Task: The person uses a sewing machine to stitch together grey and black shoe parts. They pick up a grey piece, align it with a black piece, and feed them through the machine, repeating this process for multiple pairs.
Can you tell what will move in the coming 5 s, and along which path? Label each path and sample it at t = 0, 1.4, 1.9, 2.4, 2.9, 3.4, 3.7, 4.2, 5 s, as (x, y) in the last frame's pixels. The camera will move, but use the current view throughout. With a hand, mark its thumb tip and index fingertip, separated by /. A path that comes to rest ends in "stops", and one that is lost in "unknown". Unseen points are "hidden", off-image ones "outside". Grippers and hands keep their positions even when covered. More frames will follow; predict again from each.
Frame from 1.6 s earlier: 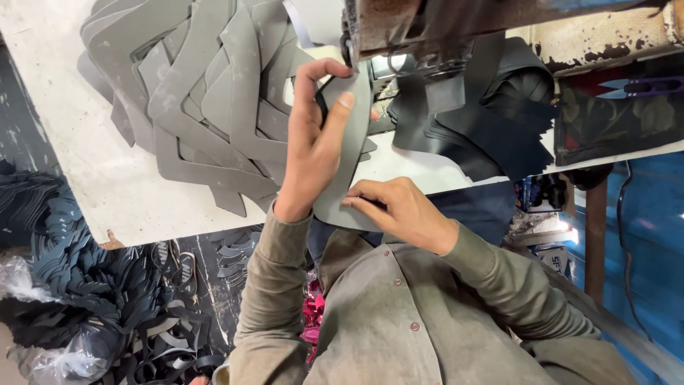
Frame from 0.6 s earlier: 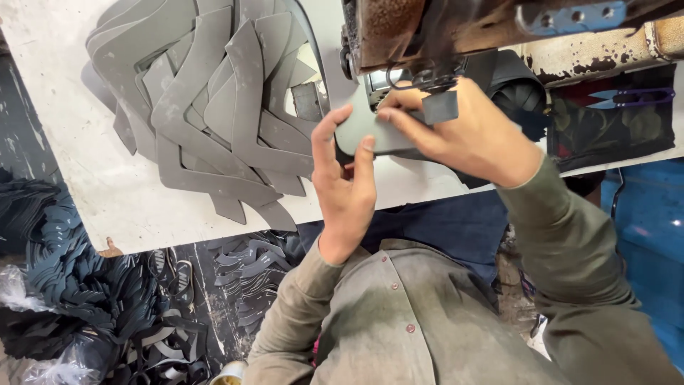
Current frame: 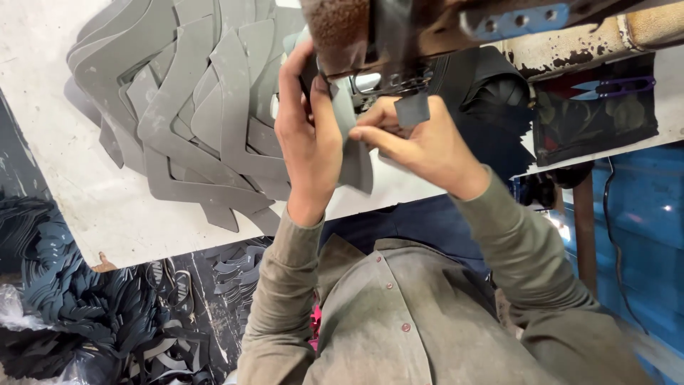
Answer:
grey V-shaped shoe piece: (342, 107) (302, 44) (302, 44) hidden hidden hidden hidden hidden hidden
grey V-shaped shoe piece: (233, 139) (233, 139) (251, 143) (298, 169) (335, 206) (337, 185) (328, 182) (344, 161) (354, 105)
black V-shaped shoe piece: hidden (465, 112) (371, 137) (342, 159) (320, 206) (316, 136) (303, 114) (308, 117) (315, 122)
left hand: (317, 81)/(311, 48) (289, 98)/(264, 71) (243, 162)/(226, 151) (280, 193)/(276, 184) (303, 163)/(333, 144) (337, 128)/(334, 99) (325, 106)/(323, 91) (339, 108)/(321, 81) (331, 105)/(313, 73)
right hand: (358, 134)/(360, 128) (473, 106)/(486, 104) (388, 147)/(382, 142) (357, 167)/(355, 162) (369, 235)/(364, 232) (341, 221)/(342, 220) (340, 209)/(337, 209) (361, 173)/(356, 169) (386, 109)/(374, 95)

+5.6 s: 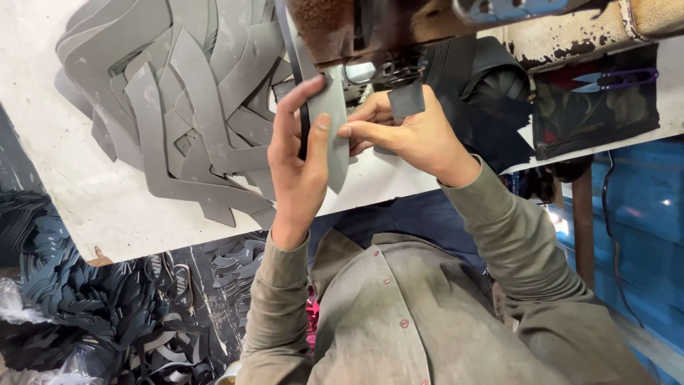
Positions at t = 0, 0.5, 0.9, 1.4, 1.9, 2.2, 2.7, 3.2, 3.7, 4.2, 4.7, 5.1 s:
grey V-shaped shoe piece: (333, 118) (331, 90) (282, 24) (306, 36) hidden hidden hidden hidden hidden hidden hidden hidden
black V-shaped shoe piece: (303, 118) (300, 98) (290, 66) hidden hidden hidden hidden hidden hidden hidden hidden hidden
grey V-shaped shoe piece: (214, 134) (214, 134) (214, 134) (224, 131) (304, 146) (340, 202) (337, 170) (329, 166) (335, 132) (357, 97) (340, 113) (331, 105)
black V-shaped shoe piece: hidden hidden hidden (467, 93) (341, 147) (318, 199) (309, 127) (297, 104) (308, 112) (315, 113) (308, 95) (300, 116)
left hand: (321, 117)/(309, 83) (329, 103)/(318, 73) (309, 60)/(303, 49) (238, 146)/(209, 149) (303, 182)/(305, 174) (303, 152)/(325, 130) (333, 115)/(328, 87) (333, 92)/(316, 68) (347, 138)/(326, 109) (335, 98)/(315, 66) (324, 95)/(310, 64) (326, 123)/(313, 83)
right hand: (350, 128)/(348, 128) (348, 102)/(342, 102) (419, 88)/(411, 86) (474, 91)/(479, 89) (327, 185)/(326, 179) (367, 226)/(368, 221) (338, 213)/(340, 208) (346, 183)/(344, 177) (358, 138)/(361, 129) (388, 99)/(381, 86) (353, 121)/(354, 123) (352, 116)/(347, 119)

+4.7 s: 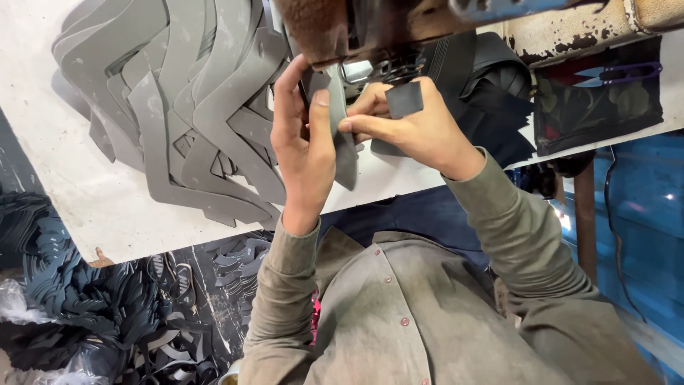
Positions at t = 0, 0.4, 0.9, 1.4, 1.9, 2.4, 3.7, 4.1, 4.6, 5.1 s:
grey V-shaped shoe piece: (337, 112) (328, 104) (273, 14) (294, 34) hidden hidden hidden hidden hidden hidden
black V-shaped shoe piece: (303, 94) (296, 115) (295, 69) hidden hidden hidden hidden hidden hidden hidden
grey V-shaped shoe piece: (206, 118) (206, 118) (206, 118) (235, 93) (264, 160) (347, 199) (335, 150) (332, 123) (349, 102) (336, 111)
black V-shaped shoe piece: hidden hidden hidden (470, 81) (320, 160) (331, 205) (298, 100) (318, 153) (301, 87) (302, 101)
left hand: (320, 94)/(306, 63) (322, 122)/(309, 82) (312, 65)/(306, 49) (245, 93)/(217, 68) (241, 189)/(244, 173) (314, 142)/(330, 113) (323, 89)/(308, 66) (342, 141)/(316, 113) (314, 83)/(304, 58) (322, 93)/(307, 64)
right hand: (349, 120)/(351, 122) (348, 115)/(343, 118) (393, 95)/(387, 87) (475, 88)/(486, 89) (336, 167)/(332, 167) (372, 224)/(370, 221) (351, 163)/(356, 159) (357, 121)/(362, 108) (369, 110)/(369, 98) (351, 127)/(346, 127)

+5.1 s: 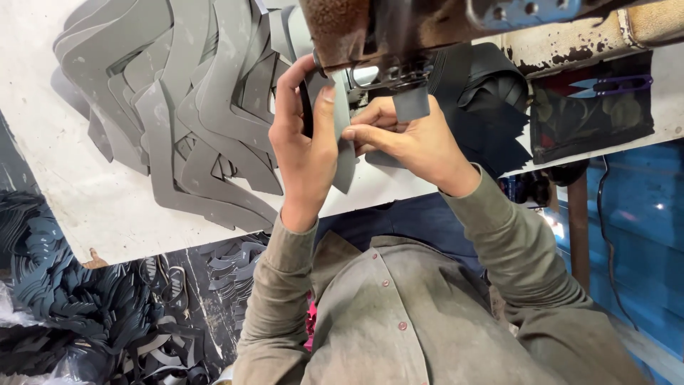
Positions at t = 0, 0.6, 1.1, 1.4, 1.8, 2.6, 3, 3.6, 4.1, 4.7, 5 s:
pile of grey shoe pieces: (171, 111) (171, 111) (171, 111) (184, 126) (139, 161) (132, 151) stops
grey V-shaped shoe piece: (340, 112) (324, 97) (290, 25) (320, 33) (320, 33) hidden hidden hidden hidden hidden hidden
black V-shaped shoe piece: (307, 102) (299, 108) (293, 74) (294, 45) (294, 45) hidden hidden hidden hidden hidden hidden
grey V-shaped shoe piece: hidden hidden hidden hidden hidden (82, 264) (316, 183) (336, 172) (318, 181) (319, 189) (320, 183)
black V-shaped shoe piece: hidden hidden hidden hidden (419, 119) (357, 141) (346, 203) (308, 134) (297, 100) (300, 114) (298, 108)
left hand: (328, 93)/(313, 65) (324, 109)/(315, 76) (303, 63)/(292, 44) (262, 61)/(223, 27) (198, 91)/(145, 67) (80, 273)/(81, 268) (300, 187)/(307, 172) (328, 122)/(319, 95) (322, 90)/(312, 80) (328, 103)/(314, 68) (328, 104)/(316, 61)
right hand: (355, 128)/(350, 128) (347, 115)/(343, 116) (358, 112)/(354, 109) (412, 139)/(419, 124) (432, 130)/(460, 111) (373, 157)/(375, 160) (343, 202)/(342, 198) (339, 220)/(338, 218) (333, 207)/(330, 206) (413, 53)/(401, 42) (470, 25)/(468, 24)

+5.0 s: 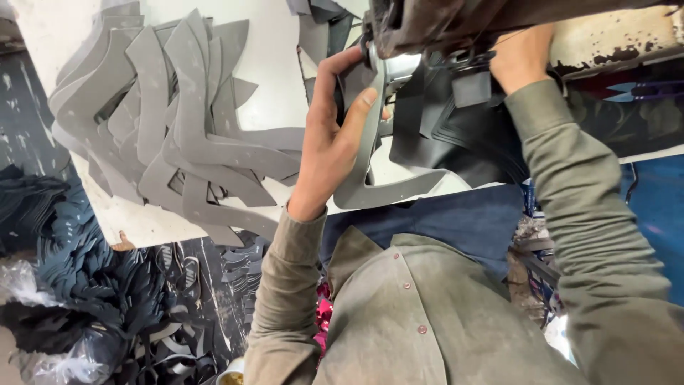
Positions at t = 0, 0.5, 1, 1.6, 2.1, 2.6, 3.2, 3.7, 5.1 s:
grey V-shaped shoe piece: (358, 171) (353, 171) (343, 182) (351, 179) (347, 184) (363, 162) (359, 131) (394, 105) (325, 24)
black V-shaped shoe piece: (341, 96) (340, 99) (330, 106) (337, 107) (336, 114) (339, 117) (349, 171) (352, 107) (333, 69)
left hand: (373, 93)/(365, 50) (370, 96)/(362, 60) (361, 100)/(355, 60) (366, 104)/(358, 61) (366, 111)/(357, 67) (369, 107)/(354, 70) (374, 152)/(353, 117) (370, 100)/(351, 66) (350, 69)/(347, 47)
right hand: (505, 29)/(502, 28) (507, 24)/(508, 34) (495, 28)/(500, 30) (441, 110)/(436, 106) (361, 198)/(367, 200) (376, 182)/(382, 180) (389, 130)/(388, 129) (424, 108)/(420, 94) (399, 116)/(389, 107)

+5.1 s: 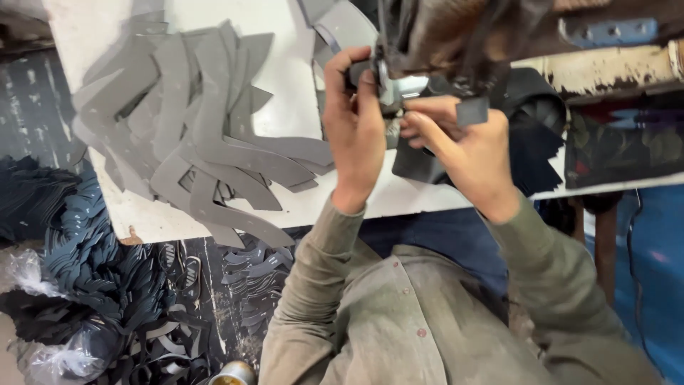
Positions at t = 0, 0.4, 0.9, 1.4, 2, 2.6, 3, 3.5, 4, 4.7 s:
grey V-shaped shoe piece: (351, 32) (357, 37) (366, 43) hidden hidden hidden hidden hidden hidden hidden
black V-shaped shoe piece: (355, 75) (332, 37) (344, 45) hidden hidden hidden hidden hidden hidden hidden
grey V-shaped shoe piece: hidden hidden hidden (192, 138) (314, 150) (355, 195) (362, 207) (351, 182) (354, 175) (366, 140)
black V-shaped shoe piece: (411, 163) (396, 181) (387, 184) (409, 188) (333, 168) (339, 209) (348, 239) (338, 135) (337, 127) (354, 179)
left hand: (370, 75)/(369, 54) (365, 64)/(375, 53) (316, 91)/(304, 70) (207, 142)/(173, 137) (292, 192)/(297, 184) (335, 158)/(362, 146) (357, 147)/(370, 128) (366, 125)/(362, 102) (373, 121)/(361, 85) (380, 163)/(359, 130)
right hand: (415, 122)/(406, 113) (422, 210)/(411, 180) (392, 201)/(402, 190) (421, 196)/(427, 193) (333, 191)/(333, 187) (383, 225)/(379, 222) (383, 236)/(378, 237) (346, 216)/(346, 215) (365, 199)/(361, 198) (391, 154)/(389, 146)

